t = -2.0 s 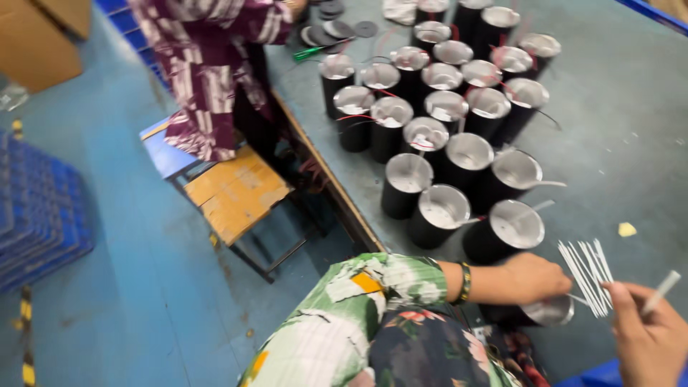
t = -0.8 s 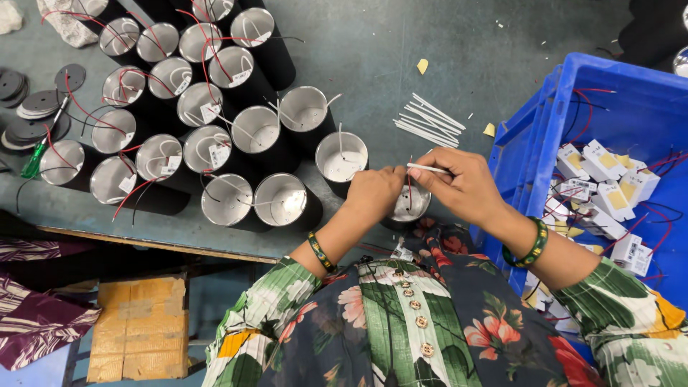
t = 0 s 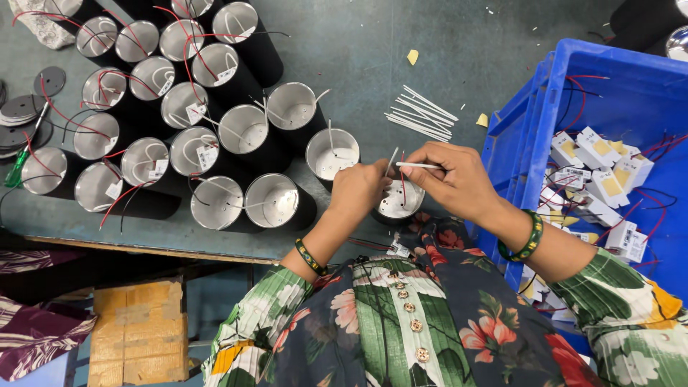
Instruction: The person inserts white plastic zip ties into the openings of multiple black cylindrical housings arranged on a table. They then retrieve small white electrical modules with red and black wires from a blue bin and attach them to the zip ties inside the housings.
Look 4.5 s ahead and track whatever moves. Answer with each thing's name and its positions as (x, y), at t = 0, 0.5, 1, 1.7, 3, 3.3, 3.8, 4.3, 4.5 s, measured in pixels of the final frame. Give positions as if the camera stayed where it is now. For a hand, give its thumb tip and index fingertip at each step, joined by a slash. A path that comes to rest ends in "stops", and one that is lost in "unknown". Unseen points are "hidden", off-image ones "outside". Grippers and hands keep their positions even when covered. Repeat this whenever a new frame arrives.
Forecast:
white plastic sleeve tie: (423, 166) (399, 173) (404, 168) (399, 169) (396, 172) (405, 152) (453, 123) (455, 121) (457, 117)
left hand: (392, 182)/(385, 175) (398, 177)/(400, 166) (392, 177)/(394, 175) (388, 184)/(387, 175) (383, 183)/(383, 180) (385, 180)/(384, 179) (410, 199)/(415, 185) (410, 202)/(409, 196) (409, 202)/(408, 195)
right hand: (405, 171)/(409, 168) (402, 179)/(400, 168) (401, 175)/(406, 164) (402, 177)/(403, 165) (402, 179)/(397, 168) (411, 166)/(403, 152) (421, 138)/(410, 140) (438, 145)/(431, 141) (440, 141)/(433, 135)

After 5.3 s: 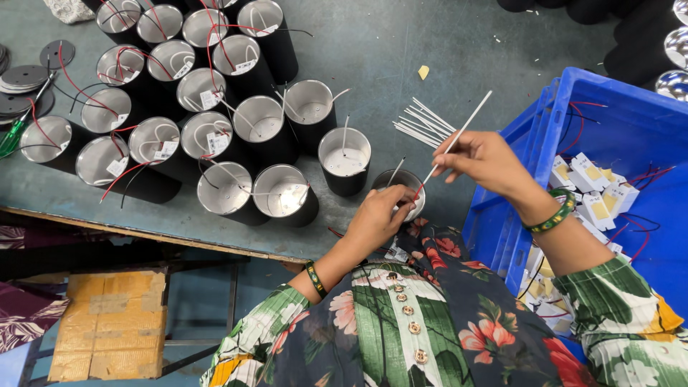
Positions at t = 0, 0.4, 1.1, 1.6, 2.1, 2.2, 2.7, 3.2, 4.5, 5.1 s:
white plastic sleeve tie: (459, 135) (423, 170) (421, 177) (418, 193) (421, 176) (417, 174) (432, 173) (421, 186) (405, 202) (405, 212)
left hand: (412, 206)/(412, 199) (414, 210)/(411, 189) (407, 213)/(409, 193) (402, 210)/(397, 201) (415, 197)/(406, 182) (416, 196)/(406, 182) (406, 209)/(404, 206) (407, 210)/(407, 199) (411, 220)/(413, 207) (406, 223)/(413, 209)
right hand: (441, 158)/(435, 155) (414, 193)/(420, 187) (413, 202)/(412, 194) (414, 202)/(404, 166) (419, 191)/(407, 173) (416, 191)/(409, 174) (419, 186)/(416, 182) (417, 200)/(418, 192) (414, 184)/(408, 156) (412, 183)/(405, 159)

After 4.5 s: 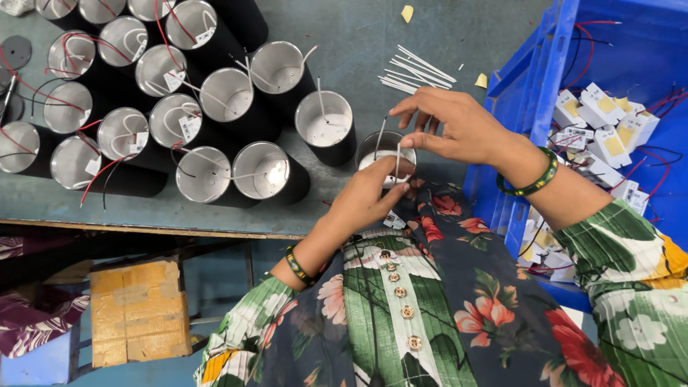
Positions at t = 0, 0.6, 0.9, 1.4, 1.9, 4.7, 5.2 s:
white plastic sleeve tie: (398, 164) (399, 176) (379, 187) (386, 186) (388, 177) (371, 179) (374, 184)
left hand: (406, 184)/(407, 169) (401, 188)/(407, 171) (400, 188)/(387, 175) (399, 189)/(395, 178) (398, 184)/(398, 174) (373, 185)/(380, 175) (381, 190)/(385, 184)
right hand: (404, 145)/(395, 114) (402, 143)/(393, 117) (403, 144)/(397, 119) (406, 144)/(400, 121) (436, 161)/(393, 173) unknown

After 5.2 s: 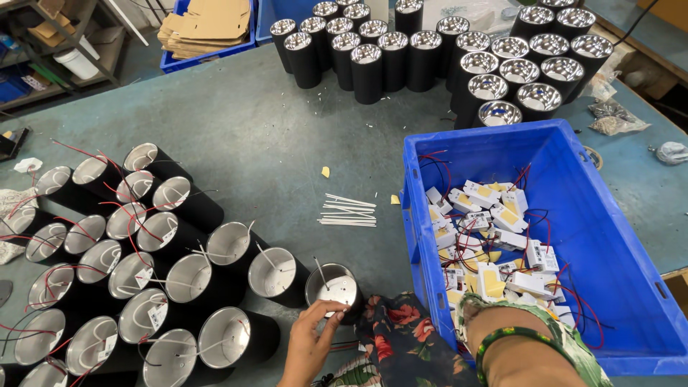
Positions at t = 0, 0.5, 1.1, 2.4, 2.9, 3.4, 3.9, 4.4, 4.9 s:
white plastic sleeve tie: (334, 312) (336, 308) (337, 298) (406, 250) (393, 229) (381, 268) stops
left hand: (341, 315)/(344, 308) (343, 308)/(344, 302) (346, 296)/(337, 292) (380, 271)/(380, 264) (378, 259)/(375, 253) (364, 284)/(350, 286) (363, 284)/(348, 284) (362, 281)/(348, 279) (363, 271)/(359, 265)

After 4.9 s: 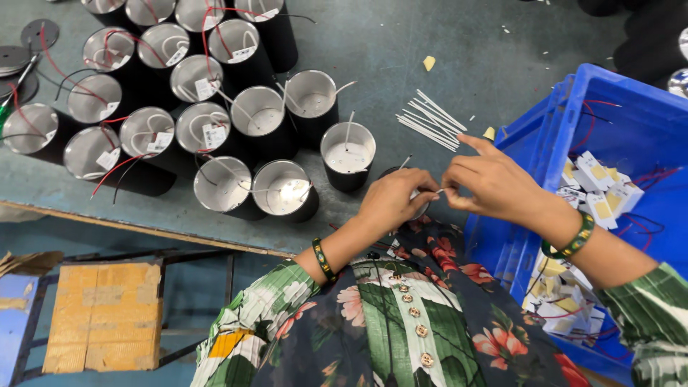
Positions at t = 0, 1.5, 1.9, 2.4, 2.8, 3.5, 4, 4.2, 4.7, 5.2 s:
white plastic sleeve tie: (434, 193) (432, 191) (427, 191) (418, 208) (418, 208) (418, 208) (418, 208) (418, 208) (419, 203) (420, 199)
white module with red and black wires: (396, 250) (396, 250) (396, 250) (396, 250) (396, 250) (379, 259) (386, 265) (428, 236) (528, 183) (476, 160)
left hand: (437, 197)/(434, 188) (437, 197)/(430, 188) (437, 195)/(425, 185) (365, 230)/(360, 217) (374, 254)/(377, 233) (374, 254)/(375, 254) (359, 218)/(369, 206) (358, 194)/(363, 182) (421, 206)/(422, 197) (427, 202)/(425, 197)
right hand: (449, 190)/(454, 185) (439, 188)/(447, 188) (436, 186)/(447, 188) (443, 167)/(450, 164) (448, 325)/(422, 317) (398, 297)/(405, 277) (422, 252)/(377, 273) (447, 234)/(413, 233) (515, 200)/(504, 180) (469, 183)/(462, 164)

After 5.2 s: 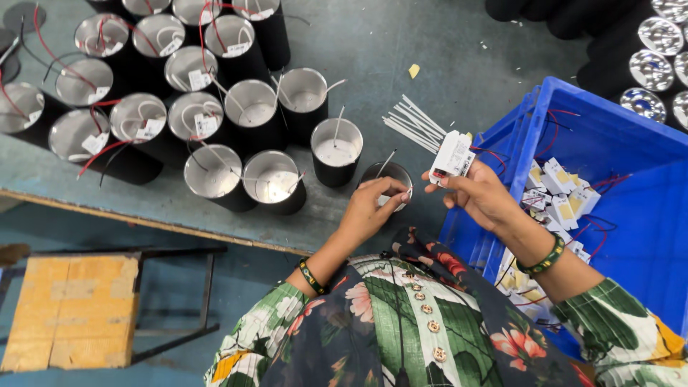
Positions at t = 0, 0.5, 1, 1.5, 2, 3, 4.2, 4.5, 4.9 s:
white plastic sleeve tie: (400, 195) (402, 201) (404, 206) (404, 209) (406, 209) (435, 188) (414, 190) stops
white plastic sleeve tie: (386, 163) (386, 163) (386, 163) (386, 163) (386, 163) hidden (385, 187) (390, 190) (395, 189)
white module with red and black wires: (451, 158) (434, 172) (433, 178) (430, 181) (429, 181) (453, 161) (422, 156) stops
left hand: (406, 197)/(405, 191) (404, 203)/(402, 198) (409, 206)/(407, 203) (412, 207)/(408, 206) (415, 206)/(408, 207) (417, 152)/(410, 140) (401, 185)/(393, 185) (402, 187)/(394, 189) (405, 190)/(397, 189)
right hand: (445, 180)/(440, 163) (431, 199)/(429, 169) (432, 203)/(432, 175) (430, 206)/(440, 177) (431, 207)/(440, 177) (455, 179)/(448, 157) (425, 178)/(423, 160) stops

